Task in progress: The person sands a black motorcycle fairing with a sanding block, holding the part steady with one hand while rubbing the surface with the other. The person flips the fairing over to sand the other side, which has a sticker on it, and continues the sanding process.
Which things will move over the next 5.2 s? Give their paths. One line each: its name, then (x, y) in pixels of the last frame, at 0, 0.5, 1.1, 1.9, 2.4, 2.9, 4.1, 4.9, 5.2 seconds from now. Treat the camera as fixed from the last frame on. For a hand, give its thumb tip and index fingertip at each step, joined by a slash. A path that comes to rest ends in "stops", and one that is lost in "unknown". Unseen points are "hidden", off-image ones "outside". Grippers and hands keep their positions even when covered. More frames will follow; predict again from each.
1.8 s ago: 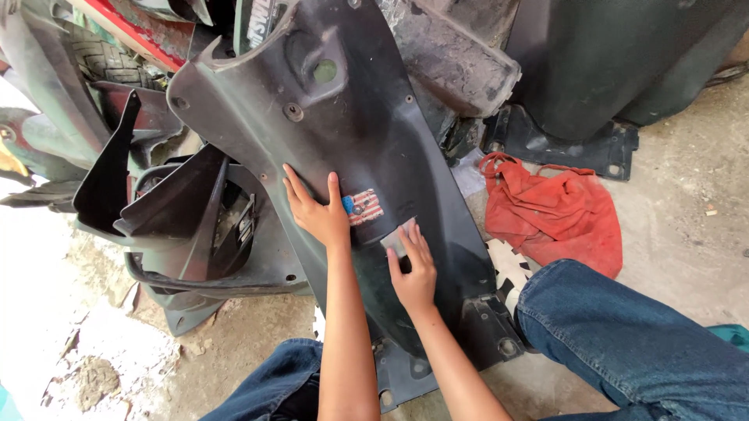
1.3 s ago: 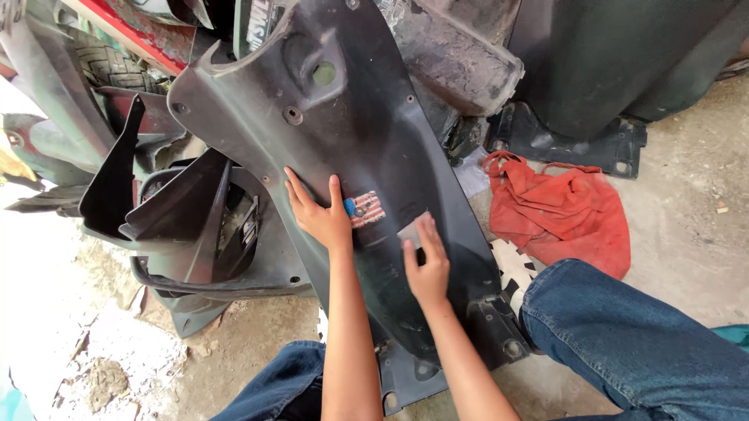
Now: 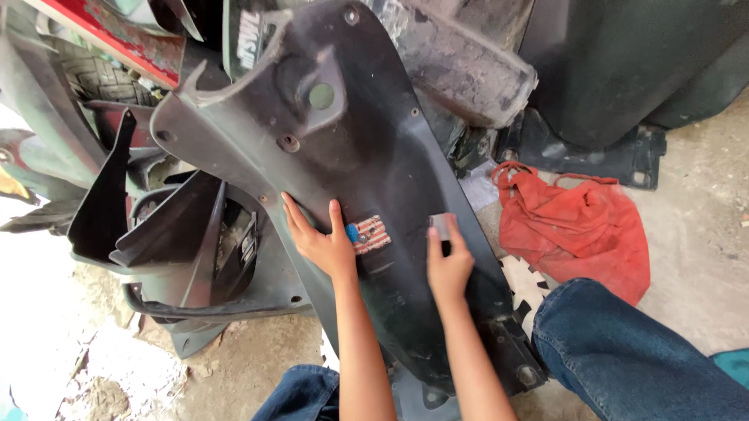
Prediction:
small gray sanding pad: (442, 226) (437, 224) (440, 219) (413, 233) (422, 229) (417, 230) (402, 222) (385, 188) (397, 178)
left hand: (334, 200)/(282, 195) (333, 201)/(282, 196) (333, 201)/(280, 196) (334, 201)/(281, 196) (334, 201)/(284, 195) (334, 201)/(284, 195) (327, 251)/(303, 237) (331, 246)/(308, 237) (333, 247)/(309, 236)
right hand: (425, 234)/(440, 216) (427, 231)/(442, 214) (429, 230)/(439, 210) (407, 249)/(409, 231) (407, 244)/(418, 223) (401, 244)/(413, 225) (383, 240)/(390, 219) (373, 211)/(378, 189) (380, 197)/(388, 175)

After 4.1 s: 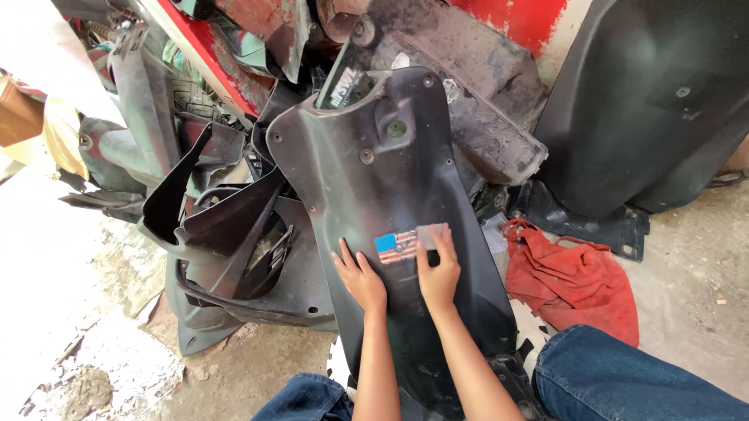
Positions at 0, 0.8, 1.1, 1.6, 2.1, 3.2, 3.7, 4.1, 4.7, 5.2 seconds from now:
small gray sanding pad: (432, 235) (424, 205) (434, 199) (404, 196) (380, 207) (411, 224) (399, 240) (399, 245) (385, 229) (421, 237)
right hand: (413, 248)/(423, 231) (410, 222)/(418, 205) (418, 213)/(427, 197) (393, 210)/(403, 191) (379, 218)/(383, 199) (396, 241)/(404, 220) (393, 254)/(397, 234) (394, 258)/(398, 239) (383, 243)/(385, 225) (400, 255)/(408, 237)

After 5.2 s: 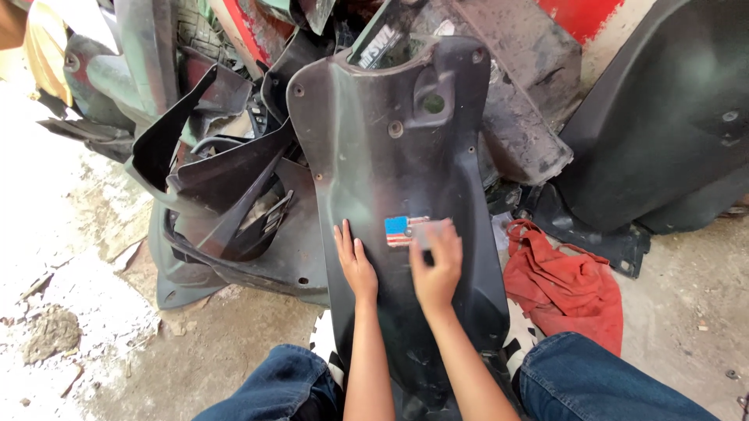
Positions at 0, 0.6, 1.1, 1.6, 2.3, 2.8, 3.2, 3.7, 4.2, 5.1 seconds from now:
small gray sanding pad: (432, 233) (400, 262) (407, 265) (448, 255) (440, 271) (433, 271) (454, 275) (449, 277) (451, 280) (455, 286)
right hand: (406, 248)/(418, 231) (396, 273)/(402, 256) (403, 277)/(410, 259) (423, 267)/(433, 254) (426, 279)/(442, 264) (426, 279)/(440, 267) (439, 280)/(451, 272) (438, 282)/(445, 274) (438, 285)/(447, 277) (446, 287)/(453, 279)

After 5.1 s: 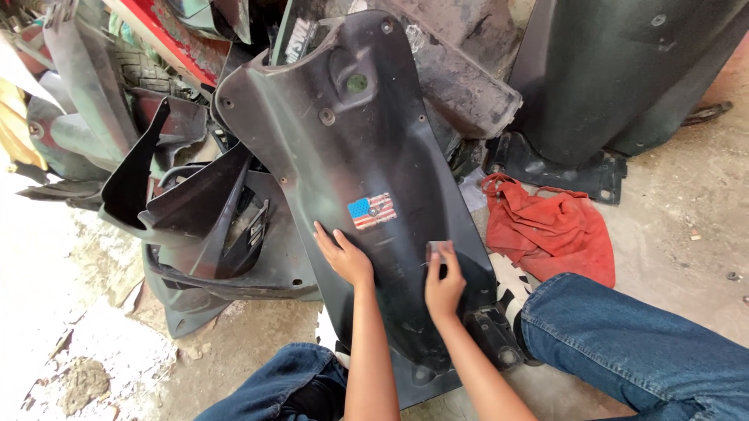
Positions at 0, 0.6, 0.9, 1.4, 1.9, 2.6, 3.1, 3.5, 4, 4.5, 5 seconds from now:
small gray sanding pad: (439, 251) (406, 255) (429, 256) (403, 268) (420, 271) (421, 277) (423, 267) (426, 252) (450, 246) (468, 240) (462, 231)
right hand: (429, 255)/(436, 246) (405, 263)/(415, 250) (417, 264)/(427, 254) (405, 277)/(413, 265) (417, 278)/(428, 266) (417, 286)/(426, 274) (418, 275)/(429, 262) (421, 259)/(433, 246) (431, 254)/(444, 238) (460, 250)/(467, 230) (469, 249)/(450, 224)

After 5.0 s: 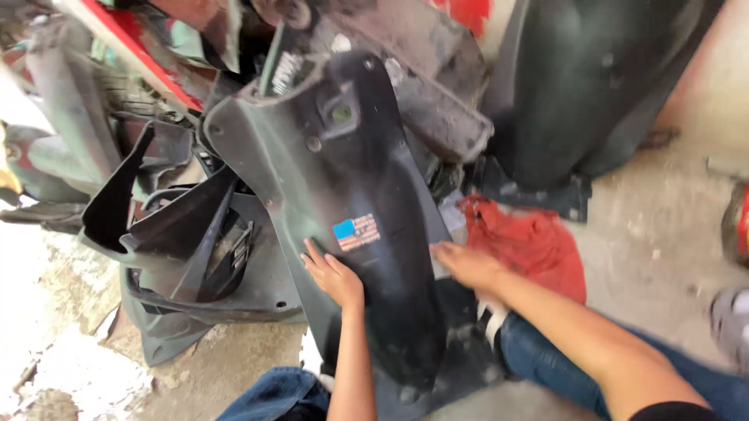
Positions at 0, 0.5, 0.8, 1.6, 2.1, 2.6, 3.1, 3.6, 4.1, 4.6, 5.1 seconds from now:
black motorcycle fairing with flag sticker: (345, 200) (347, 217) (346, 213) (346, 201) stops
small gray sanding pad: (442, 258) (449, 304) (443, 290) (437, 234) (437, 227) (431, 214) (428, 209) (417, 172) (419, 184) (397, 171) (398, 166)
left hand: (330, 255)/(307, 244) (357, 225)/(315, 205) (362, 222)/(313, 203) (358, 210)/(306, 195) stops
right hand: (450, 276)/(432, 252) (465, 322)/(441, 299) (459, 308)/(435, 289) (448, 256)/(433, 242) (445, 245)/(432, 228) (443, 233)/(425, 218) (436, 224)/(426, 207) (426, 193)/(413, 176) (430, 206)/(413, 185) (398, 191)/(394, 166) (403, 185)/(397, 160)

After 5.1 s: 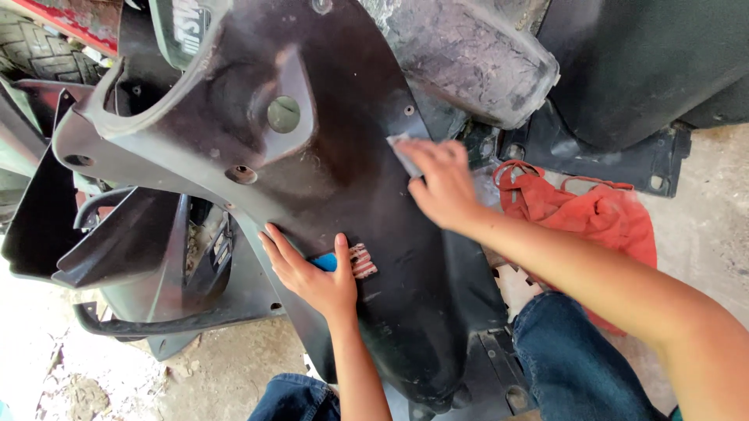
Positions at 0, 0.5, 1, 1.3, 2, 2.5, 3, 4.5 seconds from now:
small gray sanding pad: (404, 152) (398, 143) (412, 146) (407, 155) (425, 172) (427, 197) (433, 196) (451, 202)
right hand: (414, 179)/(402, 143) (419, 180)/(403, 137) (437, 186)/(412, 149) (429, 201)/(406, 155) (445, 219)/(426, 178) (448, 242)/(430, 200) (450, 245)/(434, 206) (466, 220)/(448, 204)

